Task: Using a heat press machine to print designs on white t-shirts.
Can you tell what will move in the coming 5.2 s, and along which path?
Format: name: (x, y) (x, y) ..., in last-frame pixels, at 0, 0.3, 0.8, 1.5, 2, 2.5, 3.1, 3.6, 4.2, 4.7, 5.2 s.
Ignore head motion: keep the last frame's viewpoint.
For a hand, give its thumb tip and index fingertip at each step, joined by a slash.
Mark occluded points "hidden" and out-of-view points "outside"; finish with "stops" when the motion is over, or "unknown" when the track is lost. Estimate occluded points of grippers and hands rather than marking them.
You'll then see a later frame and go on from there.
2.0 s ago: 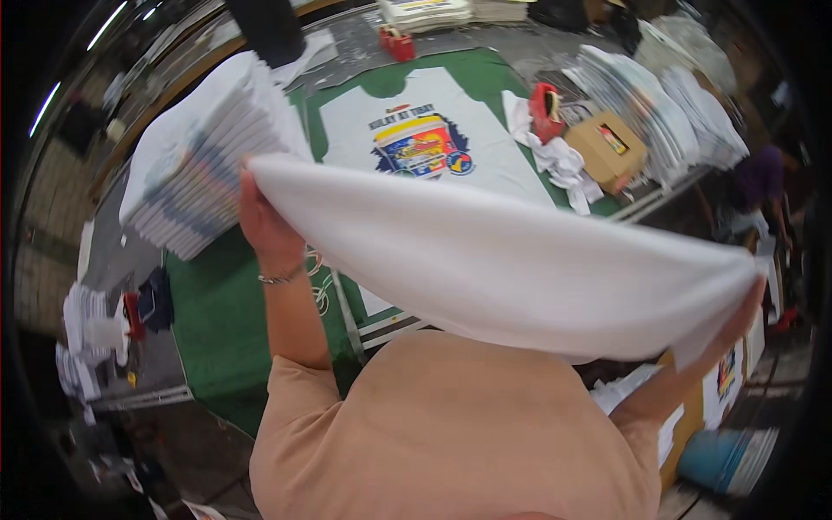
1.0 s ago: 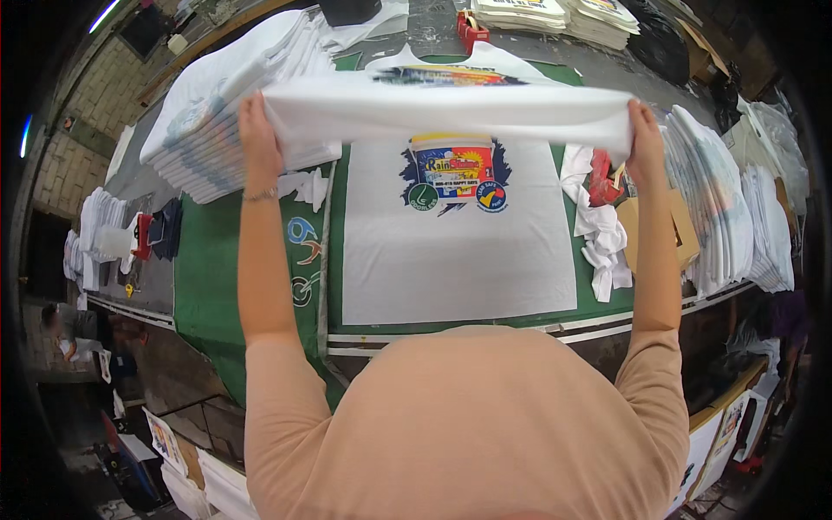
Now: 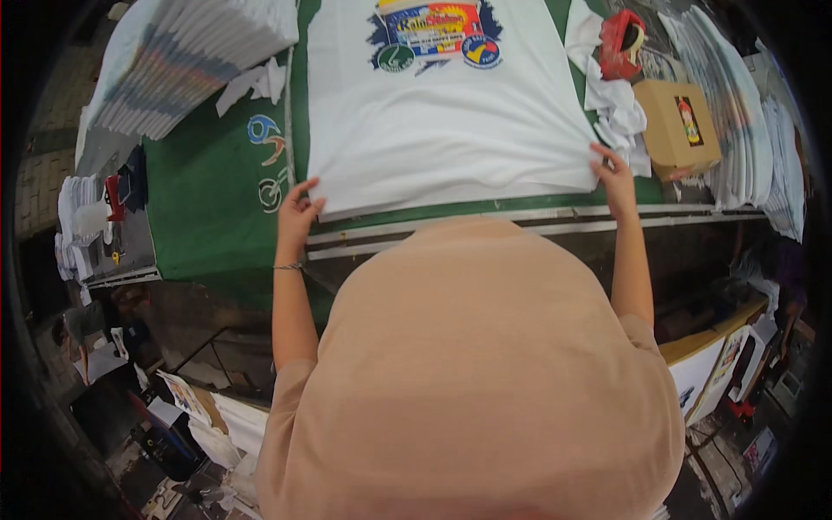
white sleeveless shirt with colorful print: (445, 101) (449, 112) (487, 100) stops
plain white shirt: hidden hidden hidden (549, 426) (557, 400) (552, 392) (560, 395) (567, 417) (494, 440) (427, 459) (425, 422)
left hand: (325, 202)/(316, 181) (325, 208)/(318, 188) (338, 204)/(336, 180) (483, 282)/(497, 280) (544, 327)/(551, 323) (612, 366)/(613, 364) (610, 410)/(613, 408) (620, 422)/(622, 420) (565, 444)/(561, 446) (528, 462)/(521, 464) (510, 465)/(513, 466)
right hand: (591, 165)/(592, 148) (588, 173)/(589, 154) (584, 223)/(591, 210) (489, 379)/(490, 379) (510, 444)/(510, 444) (484, 440)/(482, 441) (499, 453)/(495, 454) (496, 446)/(490, 444) (354, 439)/(354, 440) (312, 462)/(312, 461) (350, 467)/(346, 469)

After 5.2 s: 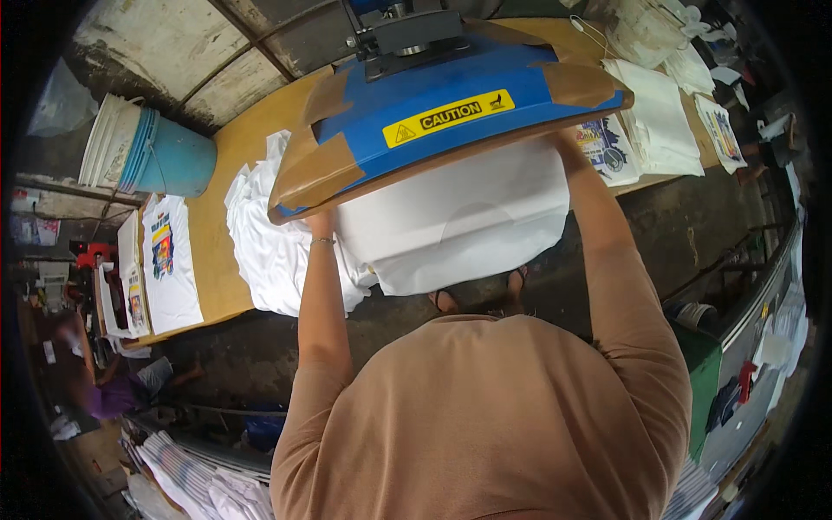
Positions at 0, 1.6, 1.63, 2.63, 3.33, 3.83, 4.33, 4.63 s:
plain white shirt: (455, 221) (442, 165) (447, 168) (445, 217) (447, 233) (430, 191) stops
printed transfer paper sheet: (606, 148) (606, 148) (606, 148) (606, 148) (606, 148) (606, 148) (606, 148) (571, 126)
left hand: (317, 192)/(313, 188) (303, 140)/(296, 135) (303, 136)/(297, 131) (304, 176)/(318, 169) (349, 244)/(353, 237) (420, 341)/(432, 343) (492, 363)/(500, 365) (491, 344)/(496, 347)
right hand: (540, 112)/(545, 104) (521, 65)/(515, 59) (519, 64)/(514, 58) (531, 112)/(520, 118) (530, 184)/(526, 182) (523, 73)/(534, 64) (517, 71)/(532, 58) (513, 135)/(521, 116)

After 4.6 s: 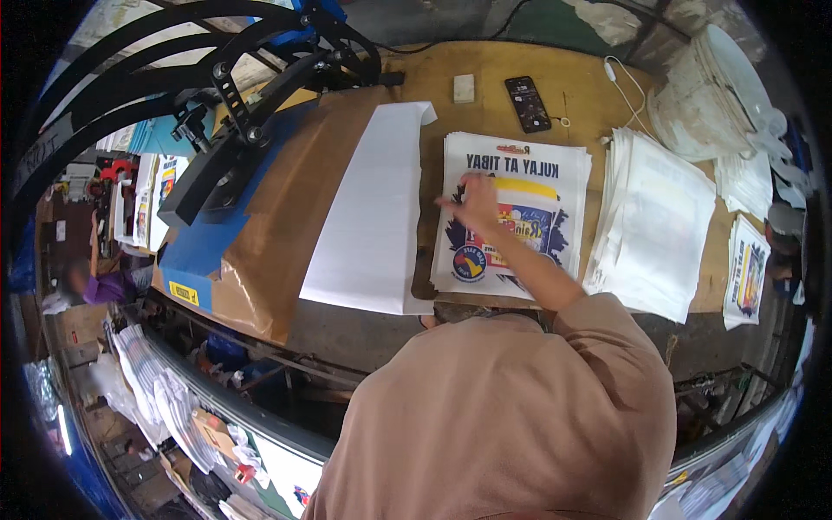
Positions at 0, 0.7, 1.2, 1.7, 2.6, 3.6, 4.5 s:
plain white shirt: (370, 218) (370, 218) (370, 218) (370, 218) (370, 218) (336, 282) (258, 339)
printed transfer paper sheet: (510, 218) (474, 277) (371, 415) (311, 308) (328, 241) (373, 209) (322, 241)
left hand: (355, 372)/(361, 376) (359, 342)/(361, 342) (393, 312)/(435, 299) (298, 261)/(294, 244) (289, 209)/(283, 194) (258, 221)/(263, 209) (276, 265)/(271, 251)
right hand: (446, 198)/(468, 178) (470, 221)/(480, 219) (550, 365)/(554, 339) (444, 288)/(455, 284) (392, 223)/(400, 195) (466, 224)/(468, 201) (407, 282)/(405, 267)

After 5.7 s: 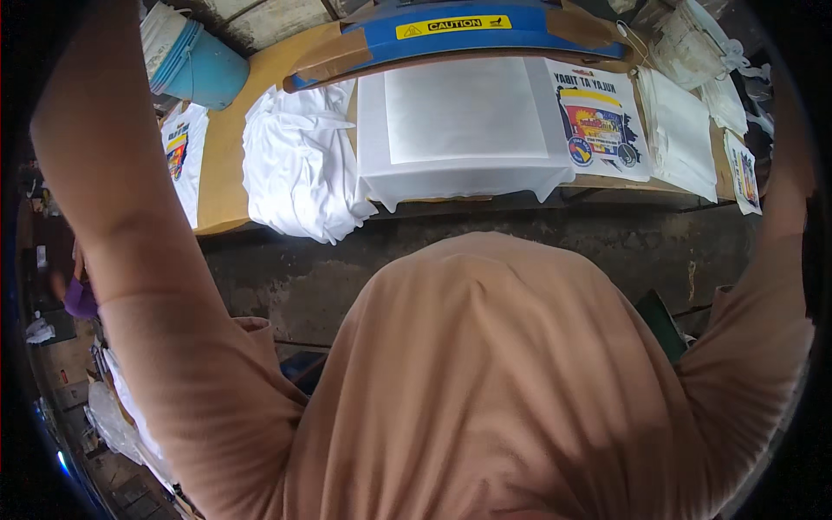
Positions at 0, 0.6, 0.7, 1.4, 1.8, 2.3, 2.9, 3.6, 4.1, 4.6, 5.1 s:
blue heat press with black lever: (455, 31) (452, 57) (458, 83) (427, 84) (421, 82) (415, 80) (407, 78) stops
left hand: outside (457, 153)/(441, 146) (461, 187)/(449, 180) (439, 179)/(427, 140) (292, 348)/(269, 344) (288, 396)/(282, 404) (276, 392)/(287, 410) (276, 389)/(296, 400) (261, 379)/(276, 397) (304, 346)/(321, 346) (359, 278)/(367, 274)

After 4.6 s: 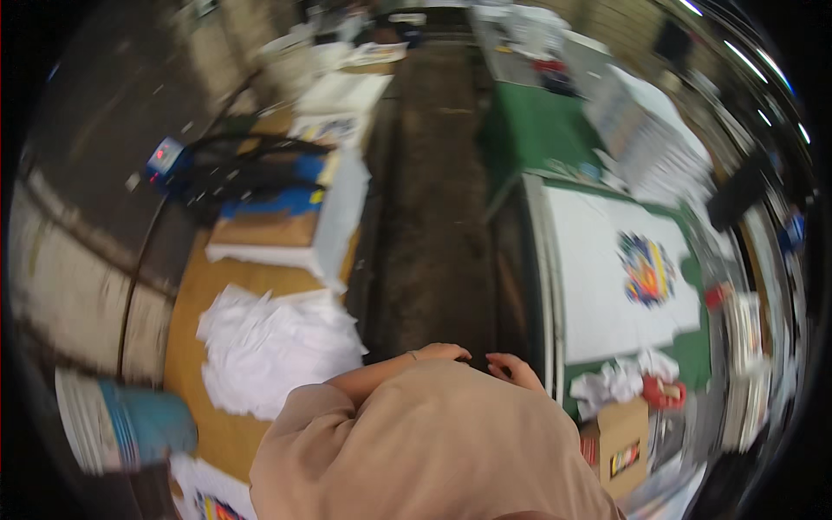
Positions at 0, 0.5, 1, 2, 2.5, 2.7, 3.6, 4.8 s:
plain white shirt: hidden (289, 360) (294, 360) (315, 355) (278, 359) (217, 354) (199, 360) (275, 377)
left hand: (466, 368)/(468, 358) (400, 316)/(399, 315) (346, 338)/(348, 341) (294, 414)/(304, 396) (247, 465)/(246, 464) (225, 505)/(213, 502) outside (238, 506)/(226, 500)
right hand: (496, 368)/(496, 358) (425, 276)/(422, 274) (356, 290)/(353, 294) (291, 282)/(294, 306) (246, 237)/(245, 243) (245, 186)/(234, 187) (212, 170)/(195, 174) (233, 218)/(224, 222)

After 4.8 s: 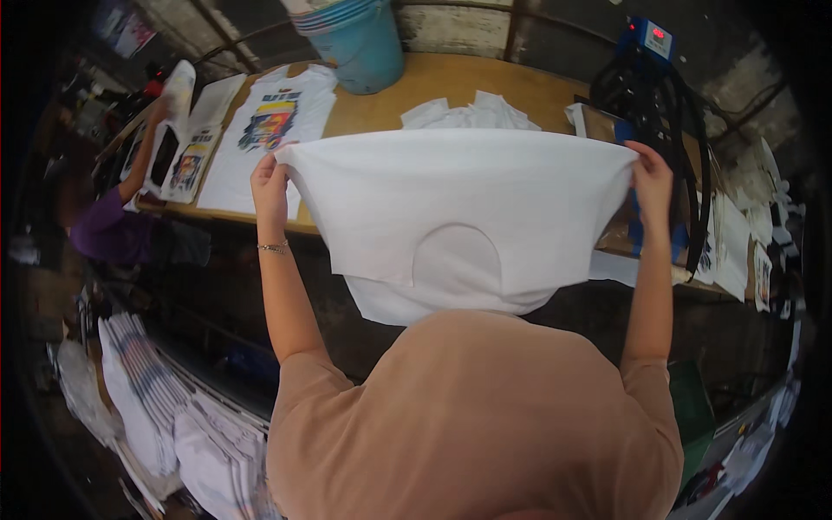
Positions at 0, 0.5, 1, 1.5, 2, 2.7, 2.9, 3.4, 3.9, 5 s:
blue heat press with black lever: (650, 130) (650, 130) (650, 130) (696, 216) (705, 221) stops
left hand: (286, 157)/(291, 142) (368, 156)/(360, 148) (639, 279)/(645, 276) (659, 279)/(658, 262) (672, 270)/(678, 258) (676, 268)/(674, 264) stops
right hand: (634, 159)/(629, 146) (550, 183)/(548, 174) (577, 330)/(574, 325) (665, 334)/(666, 325) (667, 307)/(670, 301) (645, 314)/(653, 319) (645, 313)/(654, 318) (647, 308)/(655, 313) stops

